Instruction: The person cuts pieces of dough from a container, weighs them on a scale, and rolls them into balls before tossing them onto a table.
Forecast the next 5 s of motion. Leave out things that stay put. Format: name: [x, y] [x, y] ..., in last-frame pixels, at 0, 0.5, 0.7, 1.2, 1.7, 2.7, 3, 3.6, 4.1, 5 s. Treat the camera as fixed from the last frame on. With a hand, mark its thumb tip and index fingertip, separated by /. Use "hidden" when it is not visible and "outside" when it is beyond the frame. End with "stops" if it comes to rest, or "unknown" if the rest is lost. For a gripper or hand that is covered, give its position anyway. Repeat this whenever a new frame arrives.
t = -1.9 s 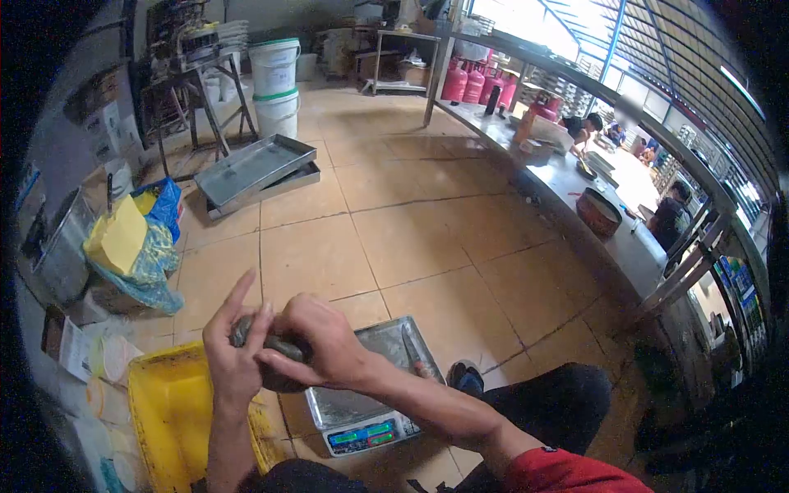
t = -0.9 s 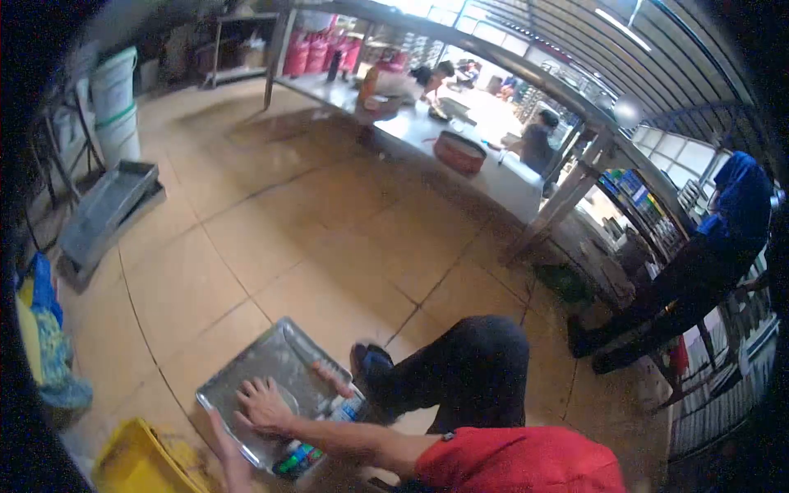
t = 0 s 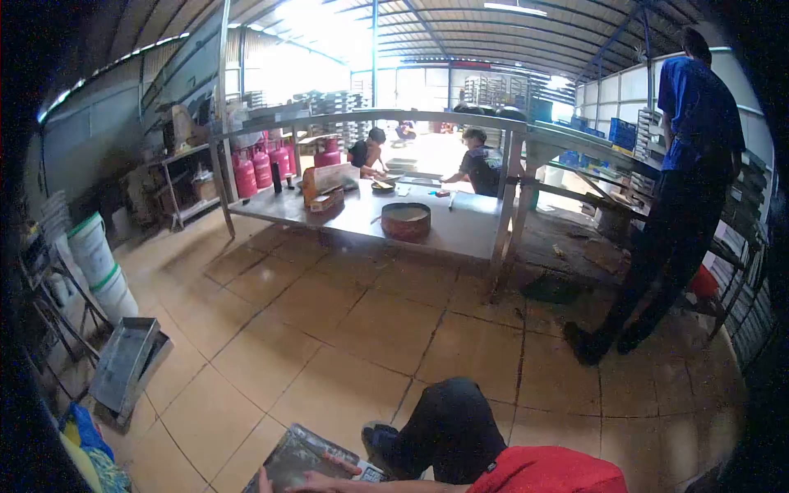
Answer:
dark green dough ball: [288, 481] [382, 68] [434, 97] hidden hidden hidden hidden hidden hidden hidden
knife with wooden handle: [334, 460] [334, 460] [334, 460] outside outside outside hidden hidden hidden [257, 424]
left hand: [252, 466]/[266, 463] [207, 480]/[215, 475] outside/[231, 492] unknown
right hand: [288, 490]/[292, 473] [342, 146]/[360, 138] [304, 227]/[311, 213] [330, 473]/[331, 465] outside outside outside unknown

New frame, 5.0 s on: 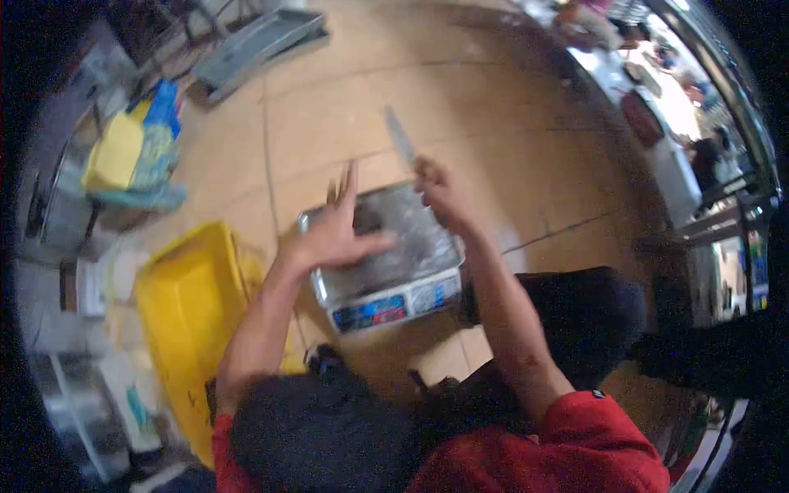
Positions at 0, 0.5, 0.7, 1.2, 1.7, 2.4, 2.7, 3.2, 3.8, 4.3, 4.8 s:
knife with wooden handle: [408, 153] [382, 209] [399, 226] [404, 224] [410, 221] [416, 218] [421, 240] stops
dark green dough ball: [367, 222] [355, 243] [363, 241] [366, 238] [358, 237] [358, 237] [362, 231] [257, 222] [240, 269] [213, 346] [210, 398]
yellow plastic tub: [200, 320] [200, 320] [200, 320] [200, 320] [200, 320] [200, 320] [200, 320] [200, 320] [200, 320] [200, 320] [211, 345]
left hand: [374, 229]/[335, 165] [326, 239]/[307, 216] [352, 249]/[338, 225] [350, 241]/[340, 231] [276, 236]/[274, 237] [304, 264]/[286, 239] [385, 263]/[390, 242] [224, 232]/[223, 208] [196, 284]/[217, 259] [178, 365]/[184, 338] [185, 421]/[186, 398]
right hand: [416, 187]/[413, 168] [406, 229]/[395, 209] [412, 236]/[399, 222] [424, 233]/[409, 219] [375, 274]/[373, 271] [410, 242]/[415, 227] [395, 265]/[395, 252] [325, 238]/[314, 233] [239, 266]/[260, 226] [168, 312]/[178, 285] [227, 309]/[238, 284]

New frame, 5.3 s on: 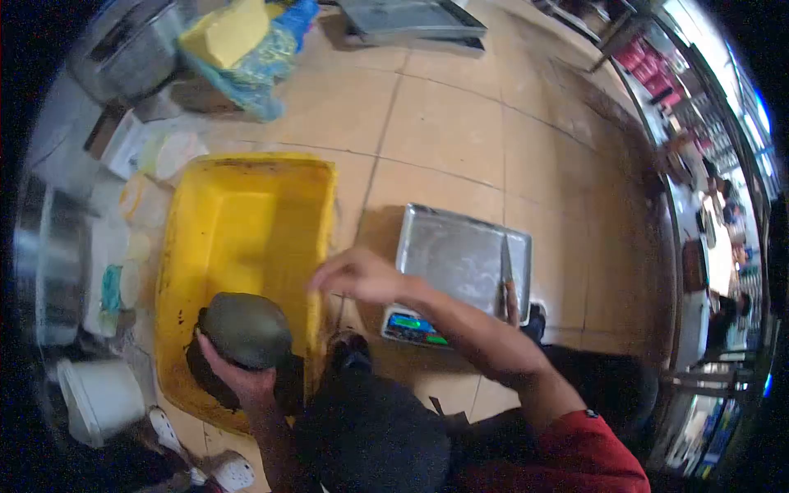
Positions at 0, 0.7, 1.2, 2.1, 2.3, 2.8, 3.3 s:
dark green dough ball: [247, 330] [386, 256] [410, 297] [461, 281] [487, 288] [523, 287] [432, 282]
left hand: [203, 342]/[221, 317] [355, 224]/[376, 217] [409, 248]/[416, 240] [490, 223]/[472, 227] [549, 263]/[531, 188] [562, 277]/[541, 262] [421, 246]/[427, 249]
right hand: [333, 279]/[336, 268] [456, 269]/[457, 260] [436, 260]/[423, 264] [480, 239]/[486, 246] [518, 244]/[511, 263] [565, 230]/[533, 221] [427, 256]/[434, 245]

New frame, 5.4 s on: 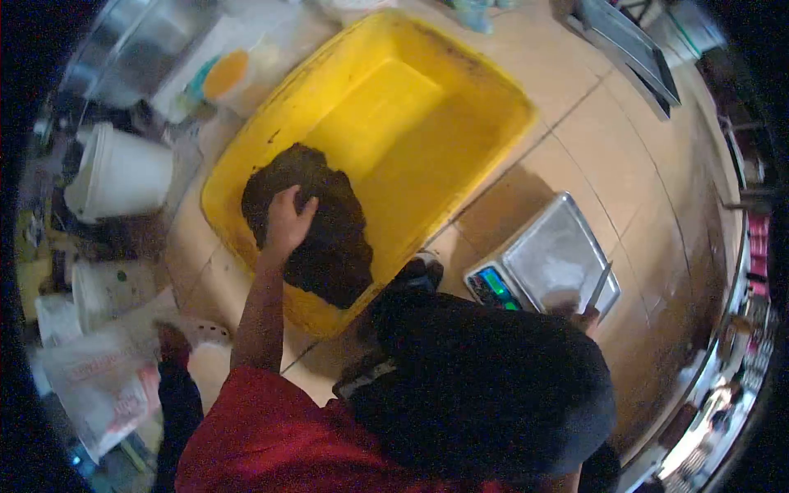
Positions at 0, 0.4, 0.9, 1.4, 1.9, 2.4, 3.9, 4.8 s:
knife with wooden handle: [594, 299] [514, 165] [377, 176] [356, 181] [375, 184] hidden [604, 293] [582, 299]
dark green dough ball: hidden hidden hidden hidden hidden [275, 232] [567, 275] [568, 278]
large dark dough mass: [308, 224] [300, 221] [302, 220] [294, 207] [298, 206] [319, 193] stops
left hand: [313, 201]/[297, 186] [351, 307]/[361, 280] [356, 300]/[367, 279] [337, 267]/[338, 223] [368, 243]/[376, 234] [248, 235]/[250, 198] [569, 271]/[577, 234] [532, 168]/[524, 127]
right hand: [581, 305]/[584, 306] [516, 198]/[517, 182] [376, 202]/[383, 186] [367, 213]/[372, 197] [397, 197]/[385, 187] [329, 257]/[318, 256] [601, 313]/[605, 300] [586, 323]/[584, 307]

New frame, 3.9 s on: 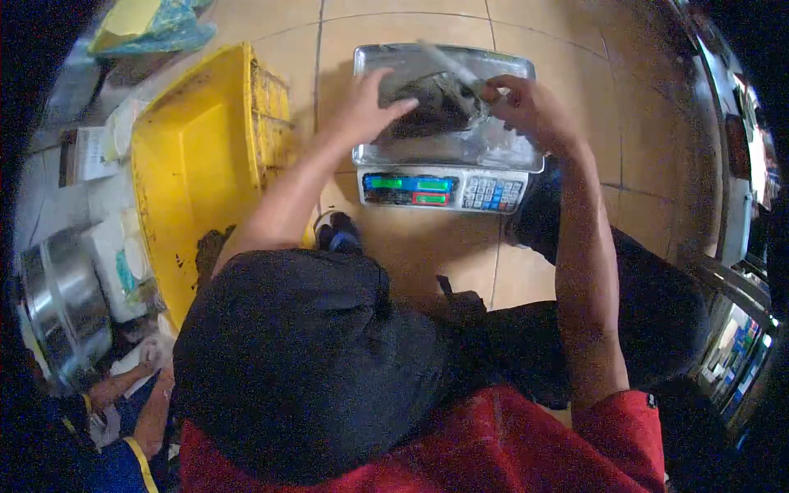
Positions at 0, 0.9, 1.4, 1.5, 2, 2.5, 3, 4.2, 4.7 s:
knife with wooden handle: [471, 81] [457, 114] [505, 73] [512, 84] [516, 113] stops
dark green dough ball: [434, 105] [444, 105] [444, 105] [444, 105] [443, 99] [348, 48] [343, 89] [392, 78] [453, 52]
left hand: [412, 104]/[386, 67] [216, 119]/[182, 113] [240, 126]/[218, 111] [366, 78]/[356, 43] [449, 94]/[448, 97] [237, 48]/[274, 15] [238, 42]/[316, 41] outside/[413, 9] [508, 76]/[445, 30]
right hand: [490, 104]/[488, 85] [484, 131]/[471, 116] [509, 102]/[510, 85] [518, 109]/[517, 95] [452, 147]/[456, 120] outside/[363, 8] [389, 20]/[344, 38] [405, 0]/[432, 9] outside

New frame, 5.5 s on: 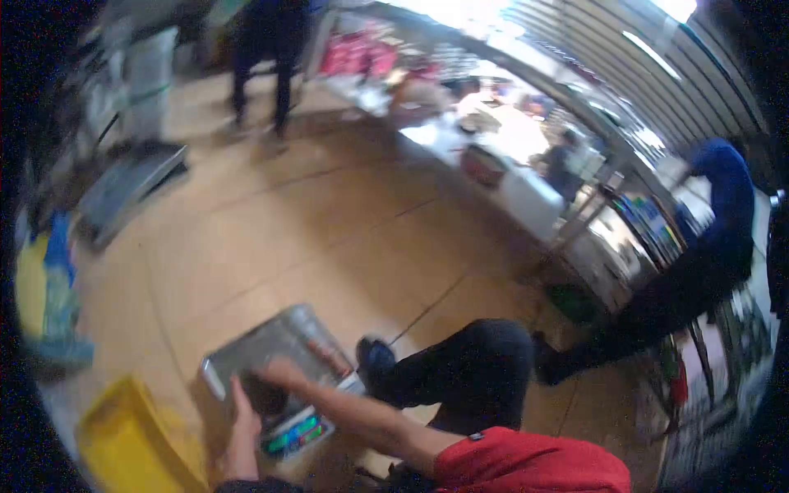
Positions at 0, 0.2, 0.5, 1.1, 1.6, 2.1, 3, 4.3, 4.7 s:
knife with wooden handle: [320, 349] [320, 349] [320, 349] [320, 349] [325, 332] [250, 330] [174, 485] [242, 291] [275, 283]
dark green dough ball: [265, 392] [272, 402] [280, 364] [688, 120] hidden hidden hidden hidden hidden
dark green dough piece: hidden hidden hidden hidden hidden hidden hidden [189, 373] [262, 363]
left hand: [232, 374]/[254, 371] [232, 372]/[248, 371] [225, 332]/[249, 332] [207, 347]/[215, 340] [164, 489]/[158, 483] outside outside [193, 368]/[181, 345] [210, 305]/[174, 273]
right hand: [255, 371]/[268, 367] [246, 388]/[267, 373] [284, 345]/[271, 346] [569, 82]/[582, 84] [313, 337]/[313, 319] [253, 345]/[246, 325] [184, 487]/[175, 485] [256, 313]/[247, 298] [287, 307]/[281, 287]

